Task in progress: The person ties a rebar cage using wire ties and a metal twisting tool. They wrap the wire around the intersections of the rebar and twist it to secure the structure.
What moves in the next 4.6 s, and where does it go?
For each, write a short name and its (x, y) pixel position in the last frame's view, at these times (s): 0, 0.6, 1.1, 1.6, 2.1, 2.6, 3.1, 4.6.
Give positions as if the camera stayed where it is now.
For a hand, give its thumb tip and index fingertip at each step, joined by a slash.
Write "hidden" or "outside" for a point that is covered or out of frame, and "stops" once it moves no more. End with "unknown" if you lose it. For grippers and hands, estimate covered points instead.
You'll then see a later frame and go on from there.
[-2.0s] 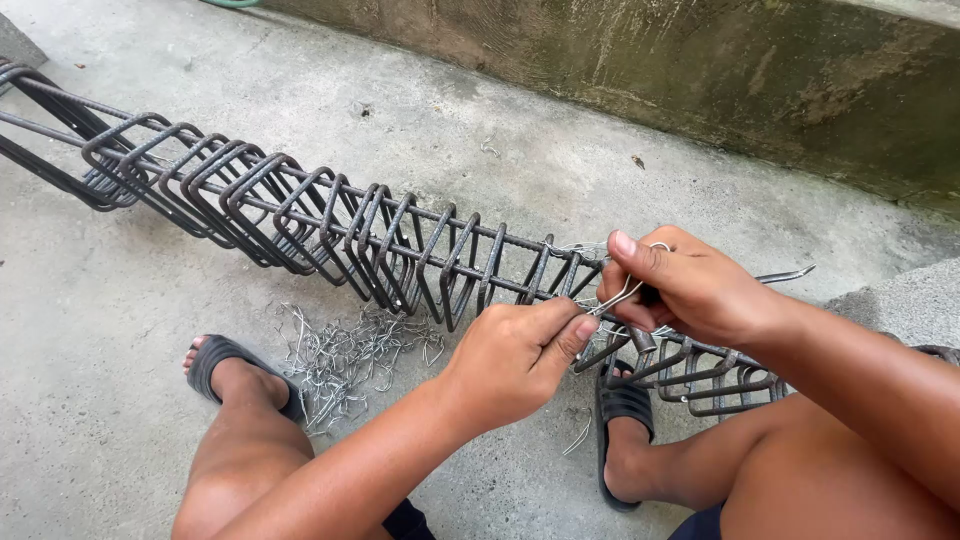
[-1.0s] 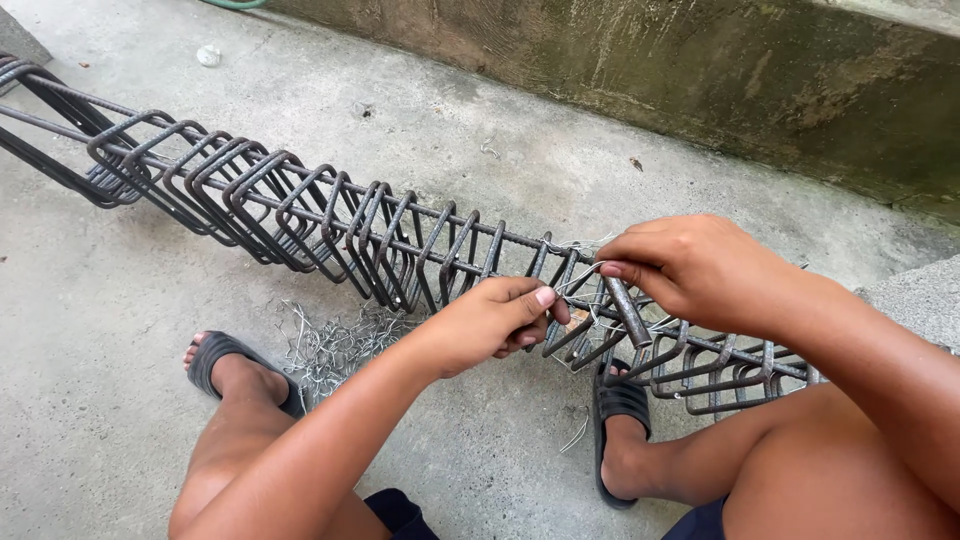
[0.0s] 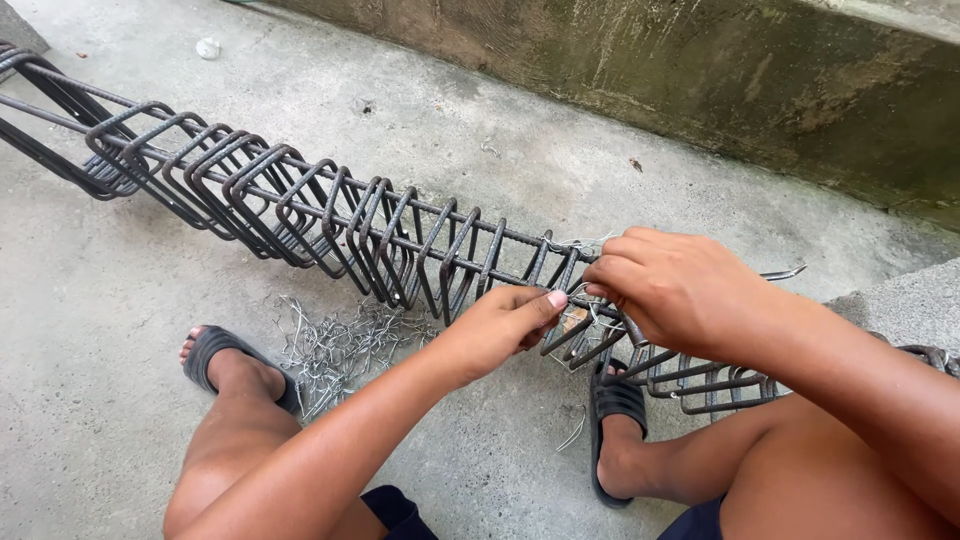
silver wire tie: (578, 294) (584, 275) (602, 317) (615, 310) (621, 341) (655, 384) (631, 361) (569, 326)
small bunch of silver wire ties: (600, 310) (609, 283) (611, 320) (630, 301) (600, 312) hidden hidden (606, 298)
left hand: (559, 296)/(552, 334) (554, 289)/(528, 333) (582, 334)/(601, 348) (591, 343)/(599, 365) (597, 365)/(599, 393) (641, 419)/(632, 447) (619, 377)/(622, 412) (555, 284)/(568, 274)
right hand: (598, 282)/(610, 284) (626, 221)/(596, 243) (592, 226)/(554, 257) (658, 163)/(591, 189) (589, 249)/(562, 254) (563, 312)/(536, 334) (550, 290)/(517, 315) (602, 240)/(591, 278)

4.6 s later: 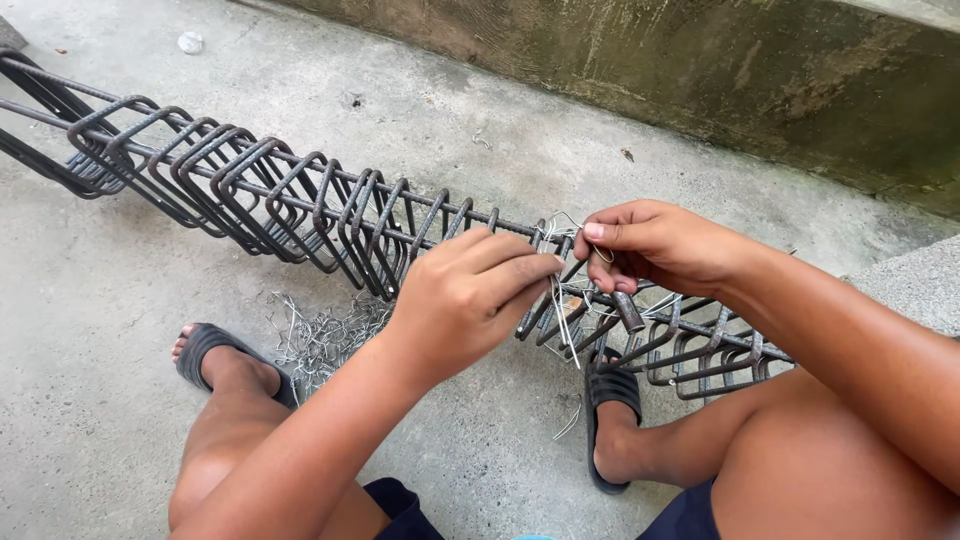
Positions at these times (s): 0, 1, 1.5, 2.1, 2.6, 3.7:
T-handled metal twisting tool: (653, 285) (678, 265) (652, 196) (630, 211) (650, 224) (644, 234)
silver wire tie: (562, 312) (417, 209) (379, 213) (450, 194) (457, 192) hidden
left hand: (548, 270)/(561, 260) (407, 221)/(404, 214) (368, 225)/(367, 222) (449, 194)/(433, 201) (453, 191)/(439, 199) (498, 357)/(482, 350)
right hand: (595, 226)/(584, 265) (667, 279)/(660, 271) (625, 209)/(620, 197) (617, 216)/(614, 216) (638, 232)/(638, 238) (610, 252)/(628, 258)

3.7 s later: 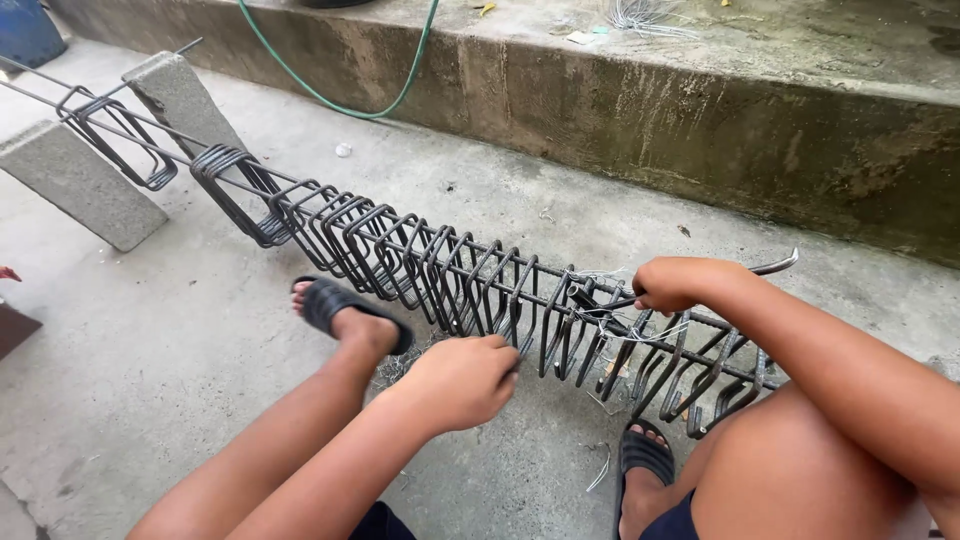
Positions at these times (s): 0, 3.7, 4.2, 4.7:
T-handled metal twisting tool: (667, 291) (658, 312) (662, 314) (755, 222)
right hand: (636, 307)/(656, 314) (648, 317)/(674, 330) (654, 318)/(672, 331) (752, 233)/(746, 254)

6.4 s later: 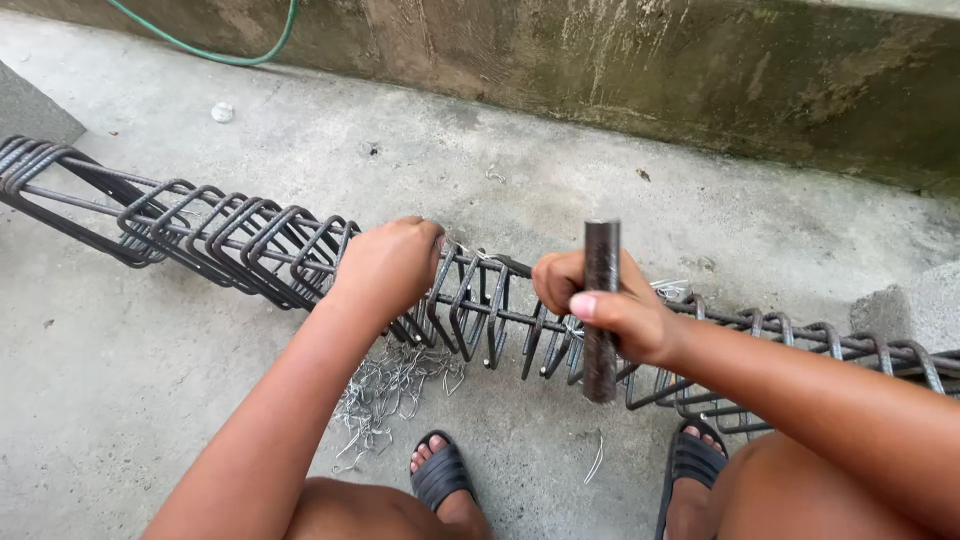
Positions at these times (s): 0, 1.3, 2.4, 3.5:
T-handled metal twisting tool: (558, 280) (548, 255) (530, 229) (548, 223)
silver wire tie: (462, 252) (437, 301) (476, 290) (459, 282)
left hand: (435, 244)/(428, 249) (435, 276)/(430, 296) (470, 288)/(471, 293) (455, 256)/(460, 269)
right hand: (568, 316)/(580, 318) (567, 244)/(575, 264) (517, 186)/(530, 227) (528, 156)/(543, 205)

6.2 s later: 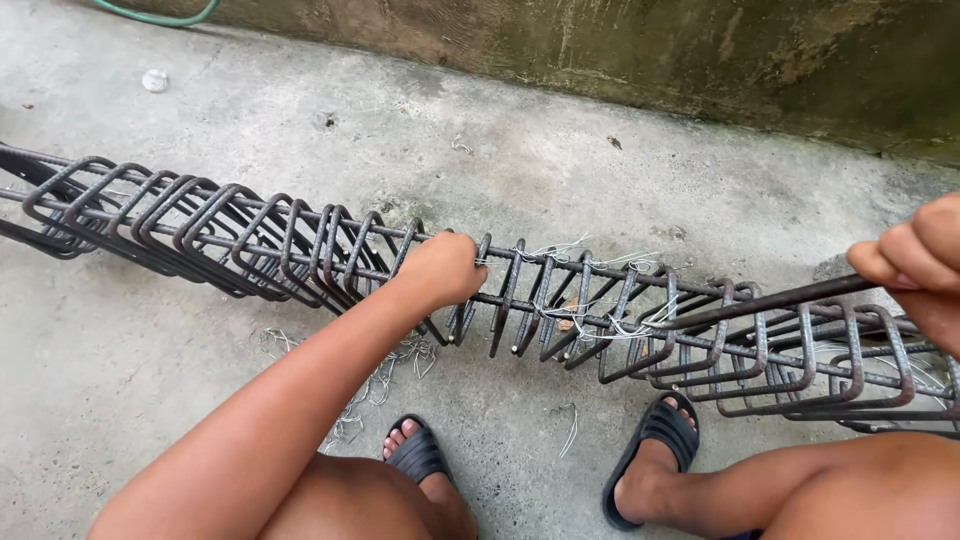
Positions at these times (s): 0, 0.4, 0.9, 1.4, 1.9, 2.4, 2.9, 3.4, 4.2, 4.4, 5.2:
T-handled metal twisting tool: (833, 288) (817, 316) (822, 332) (843, 325) (839, 322) (817, 321) (812, 319) (789, 334) (765, 327) (761, 322) (755, 324)
silver wire tie: (483, 262) (513, 272) (555, 286) (545, 261) (522, 263) (514, 269) (530, 266) (525, 269) (544, 266) stops
left hand: (478, 276)/(456, 278) (496, 207)/(481, 223) (551, 291)/(533, 277) (532, 271)/(544, 276) (510, 270)/(518, 255) (497, 285)/(509, 288) (520, 271)/(528, 272) (511, 264)/(525, 276) (542, 269)/(546, 272) (537, 272)/(540, 271) (533, 276)/(546, 276)
right hand: (925, 209)/outside (944, 240)/outside outside outside outside (950, 279)/outside (933, 288)/outside (949, 285)/(932, 349) (955, 274)/(908, 349) (942, 262)/(907, 343) (928, 262)/(886, 341)

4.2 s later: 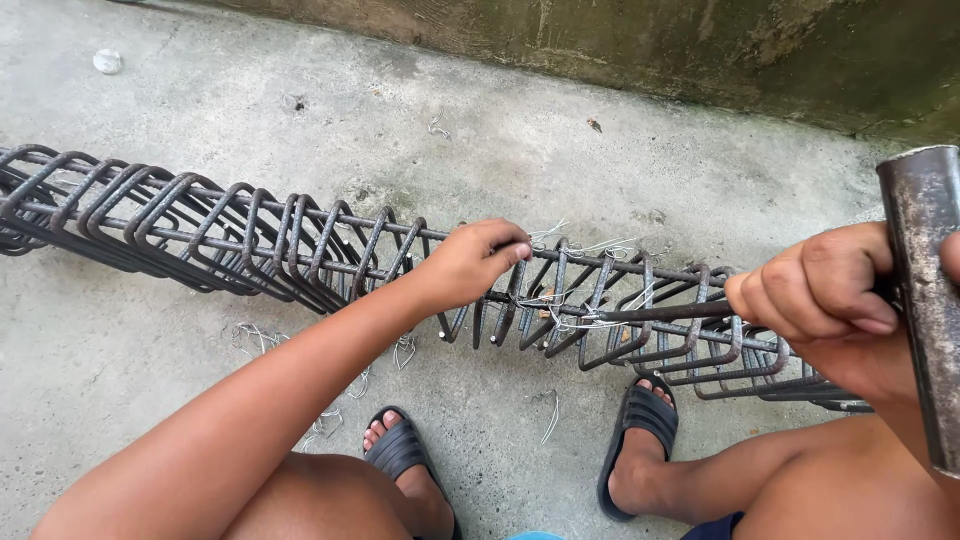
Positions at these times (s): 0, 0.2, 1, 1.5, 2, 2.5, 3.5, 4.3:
T-handled metal twisting tool: (750, 306) (746, 301) (740, 303) (706, 301) (615, 270) (610, 239) (602, 158) (602, 376)
silver wire tie: (525, 249) (525, 248) (523, 250) (496, 218) (494, 214) (495, 218) (500, 282) (482, 289)
left hand: (523, 251)/(527, 255) (518, 255)/(521, 254) (514, 259)/(527, 259) (494, 223)/(507, 229) (491, 218)/(503, 233) (490, 220)/(491, 225) (488, 319)/(503, 304) (473, 290)/(471, 281)
right hand: (945, 246)/(891, 325) (932, 235)/(890, 318) (916, 235)/(869, 316) (859, 233)/(815, 306) (709, 184)/(691, 259) (733, 117)/(699, 207) (711, 7)/(680, 89) (660, 433)/(573, 398)

